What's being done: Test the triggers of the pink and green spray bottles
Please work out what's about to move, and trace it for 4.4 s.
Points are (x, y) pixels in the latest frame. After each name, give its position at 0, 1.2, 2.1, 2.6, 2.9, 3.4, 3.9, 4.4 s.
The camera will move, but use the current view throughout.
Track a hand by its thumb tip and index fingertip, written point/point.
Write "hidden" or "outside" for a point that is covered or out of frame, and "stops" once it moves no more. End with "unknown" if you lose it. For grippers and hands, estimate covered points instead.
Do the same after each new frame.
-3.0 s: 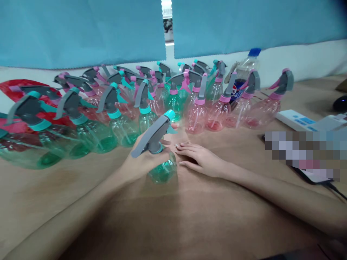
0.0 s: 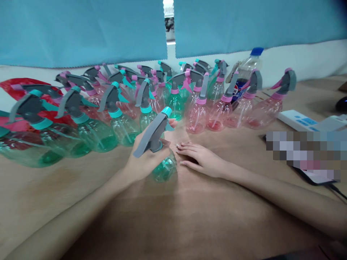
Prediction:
green spray bottle with grey head: (159, 150) (158, 153) (159, 153) (176, 157) (186, 149) (200, 139) (180, 122) (175, 115)
left hand: (172, 145)/(175, 143) (170, 148)/(175, 138) (170, 149)/(179, 129) (186, 154)/(189, 130) unknown
right hand: (182, 165)/(175, 154) (182, 164)/(176, 154) (182, 165)/(176, 154) (196, 170)/(187, 160) (211, 187)/(203, 156) (194, 165)/(196, 139) (178, 138)/(183, 109) (174, 128)/(184, 94)

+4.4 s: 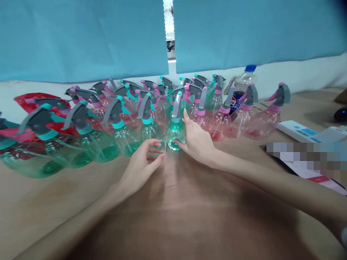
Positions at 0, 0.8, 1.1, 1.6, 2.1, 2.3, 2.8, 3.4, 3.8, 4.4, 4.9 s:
pink spray bottle with grey head: (199, 118) (199, 118) (199, 118) (198, 119) (211, 136) (212, 149) (178, 167) (160, 166) (159, 165) stops
left hand: (163, 154)/(162, 143) (177, 155)/(177, 148) (188, 155)/(189, 147) (191, 157)/(194, 152) (203, 144)/(196, 135) (214, 147)/(207, 126) (192, 154)/(191, 138) (166, 160)/(172, 145) (166, 160)/(172, 147) (165, 161)/(169, 154) unknown
right hand: (175, 138)/(185, 106) (208, 130)/(208, 122) (200, 124)/(205, 109) (193, 122)/(203, 110) (205, 143)/(213, 137) (205, 157)/(210, 146) (165, 191)/(178, 166) (191, 184)/(185, 164) (194, 177)/(187, 163) (199, 173)/(192, 163) (198, 172)/(192, 163)

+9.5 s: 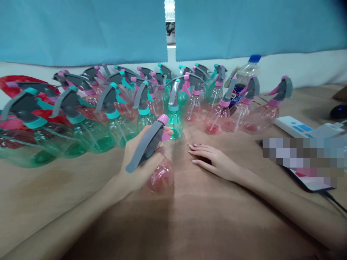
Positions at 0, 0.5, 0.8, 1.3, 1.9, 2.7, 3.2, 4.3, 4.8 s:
left hand: (163, 148)/(168, 142) (165, 147)/(168, 142) (164, 148)/(167, 142) (163, 149)/(165, 140) (161, 150)/(165, 144) (160, 150)/(163, 147) (161, 149)/(160, 145) (162, 149)/(161, 144) unknown

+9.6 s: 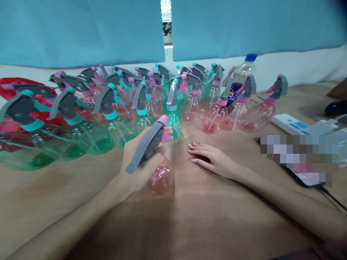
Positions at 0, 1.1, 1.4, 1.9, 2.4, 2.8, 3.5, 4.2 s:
pink spray bottle with grey head: (153, 155) (205, 127) (203, 125) (197, 113) (195, 110) stops
pink spray bottle with grey head: (219, 108) (219, 108) (219, 108) (219, 108) (219, 108) (219, 108) (219, 109) (202, 145)
left hand: (163, 149)/(164, 144) (218, 119)/(213, 111) (212, 125)/(202, 104) (181, 158)/(185, 148) (187, 154)/(193, 147) (201, 150)/(205, 145) (211, 150)/(213, 145) (221, 138)/(213, 119)
right hand: (194, 162)/(186, 156) (200, 151)/(205, 134) (198, 138)/(201, 126) (193, 123)/(201, 112) (190, 121)/(199, 105) (228, 114)/(230, 106) (213, 113)/(219, 107) (195, 161)/(204, 147)

